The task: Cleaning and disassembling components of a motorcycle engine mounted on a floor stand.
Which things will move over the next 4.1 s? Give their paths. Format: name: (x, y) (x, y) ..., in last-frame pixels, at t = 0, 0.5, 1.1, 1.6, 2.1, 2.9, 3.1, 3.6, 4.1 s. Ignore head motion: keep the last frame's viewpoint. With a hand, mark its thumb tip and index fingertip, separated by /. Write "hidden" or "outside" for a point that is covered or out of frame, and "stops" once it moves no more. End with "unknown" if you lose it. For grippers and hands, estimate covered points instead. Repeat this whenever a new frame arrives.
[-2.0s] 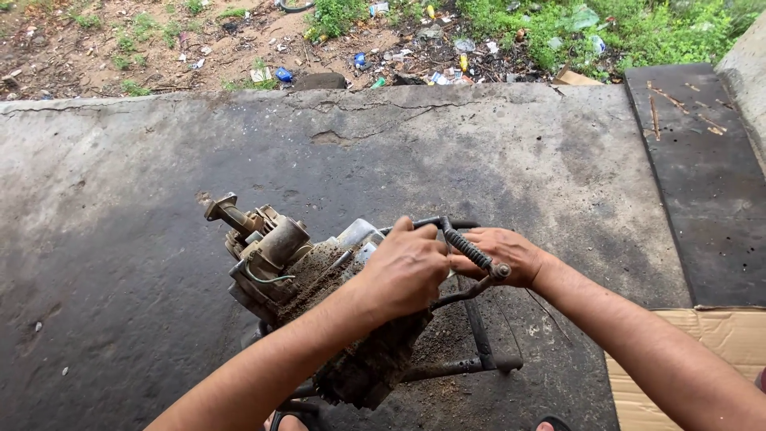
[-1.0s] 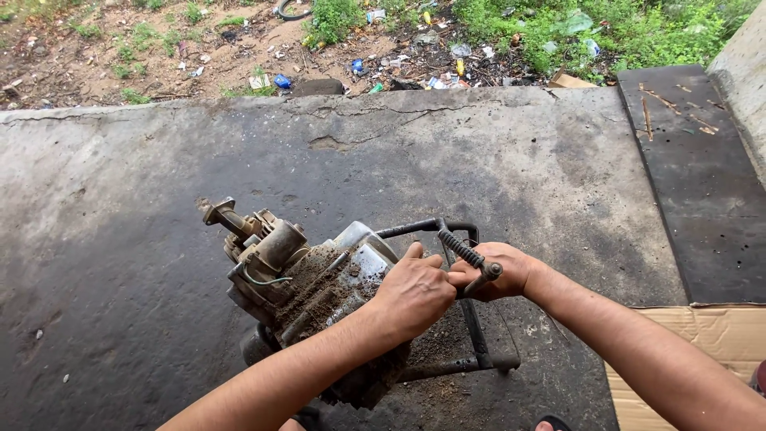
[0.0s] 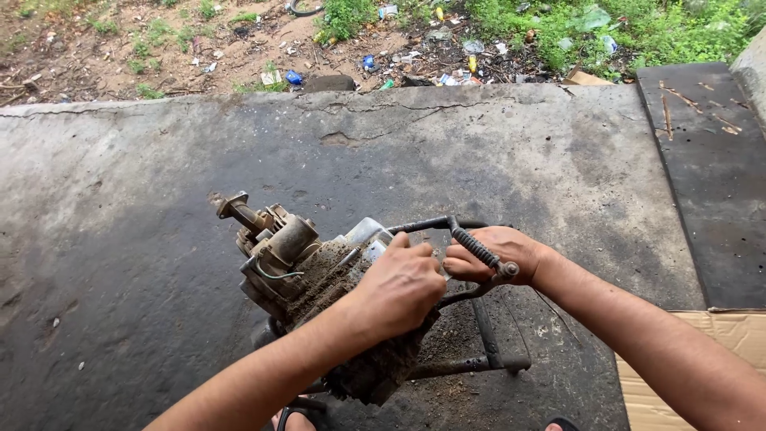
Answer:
dirty motorcycle engine: (333, 297) (334, 297) (342, 308) stops
metal scraping blade with dark handle: hidden (458, 282) (513, 329) (484, 308) (481, 311) (485, 308) (483, 307) (471, 315) (471, 328)
left hand: (430, 287)/(412, 297) (432, 303)/(419, 307) (407, 238)/(394, 232) (407, 239)/(399, 223) (411, 245)/(403, 231) stops
right hand: (457, 266)/(460, 262) (460, 276)/(461, 269) (518, 337)/(534, 339) (506, 305)/(507, 303) (500, 306)/(503, 307) (490, 305)/(500, 302) (488, 303)/(497, 301) (473, 314)/(482, 311) (480, 326)/(487, 324)

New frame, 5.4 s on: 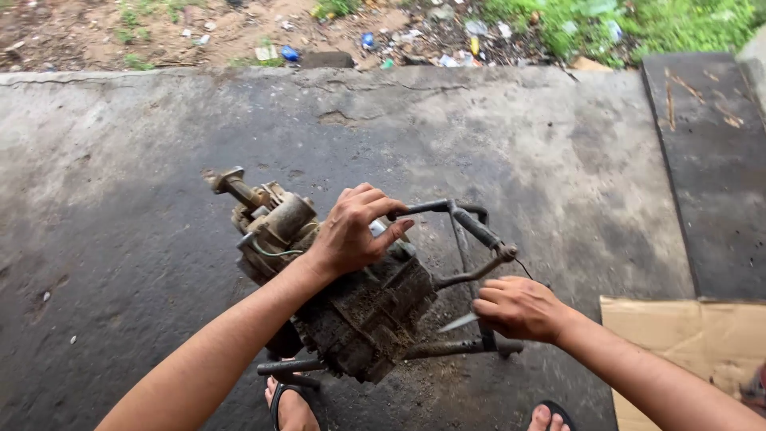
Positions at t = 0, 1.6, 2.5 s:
dirty motorcycle engine: (337, 287) (322, 301) (273, 301)
left hand: (411, 225)/(400, 212) (271, 238)/(261, 214) (228, 262)/(221, 258)

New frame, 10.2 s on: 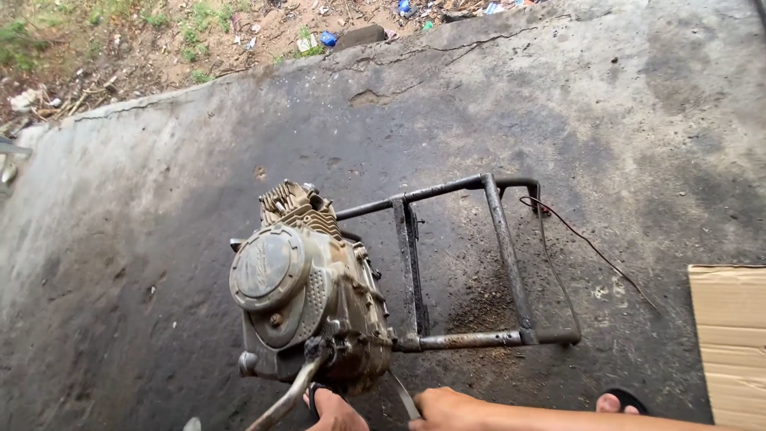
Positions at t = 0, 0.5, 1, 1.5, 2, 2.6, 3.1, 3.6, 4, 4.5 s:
metal scraping blade with dark handle: (413, 409) (437, 330) (394, 338) (382, 359) (385, 341) (408, 270) (410, 267) (414, 278) (431, 292) (428, 306)
right hand: (407, 422)/(418, 413) (436, 340)/(455, 351) (401, 355)/(413, 353) (390, 373)/(398, 375) (390, 357)/(396, 359) (412, 272)/(413, 269) (415, 270)/(407, 264) (418, 275)/(416, 273) (430, 292)/(429, 293) (434, 310)/(436, 309)

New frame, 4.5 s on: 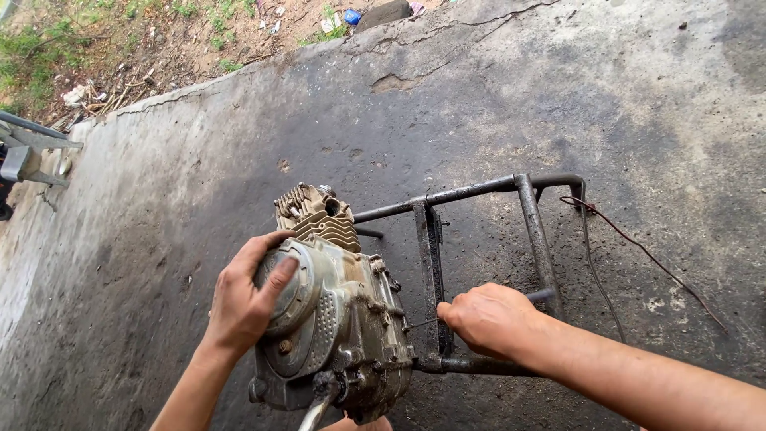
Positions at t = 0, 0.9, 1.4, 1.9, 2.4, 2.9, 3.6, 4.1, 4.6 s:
dirty motorcycle engine: (327, 311) (332, 298) (328, 289) (328, 299) (328, 301) (328, 299) (330, 304) (330, 306) (331, 298)
metal scraping blade with dark handle: (452, 316) (390, 197) (353, 197) (326, 172) (336, 178) (330, 178) (409, 207) (443, 270) (440, 184)
left hand: (285, 254)/(287, 234) (305, 278)/(290, 243) (290, 217)/(291, 209) (294, 224)/(297, 215) (297, 225)/(301, 215) (298, 225)/(301, 213) (302, 231)/(304, 219) (303, 221)/(307, 216) (310, 219)/(311, 209)
right hand: (459, 321)/(461, 319) (422, 252)/(429, 243) (389, 258)/(397, 258) (370, 245)/(376, 247) (370, 243)/(376, 246) (360, 237)/(366, 239) (433, 258)/(443, 256) (457, 327)/(474, 297) (648, 385)/(677, 406)

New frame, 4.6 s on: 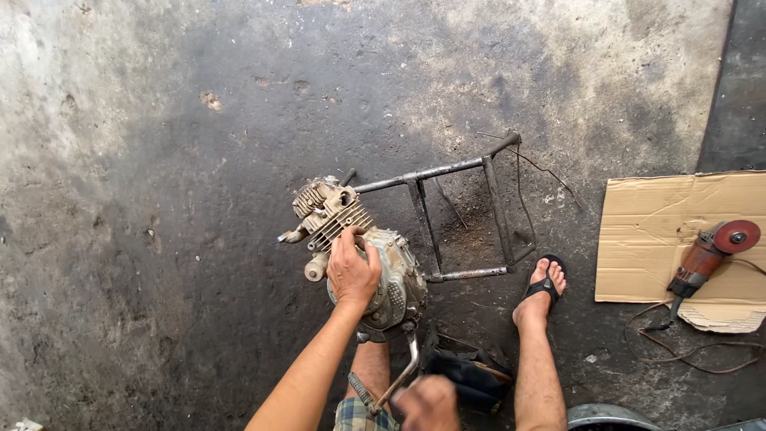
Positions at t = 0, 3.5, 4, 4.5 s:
left hand: (366, 243)/(360, 232) outside outside outside

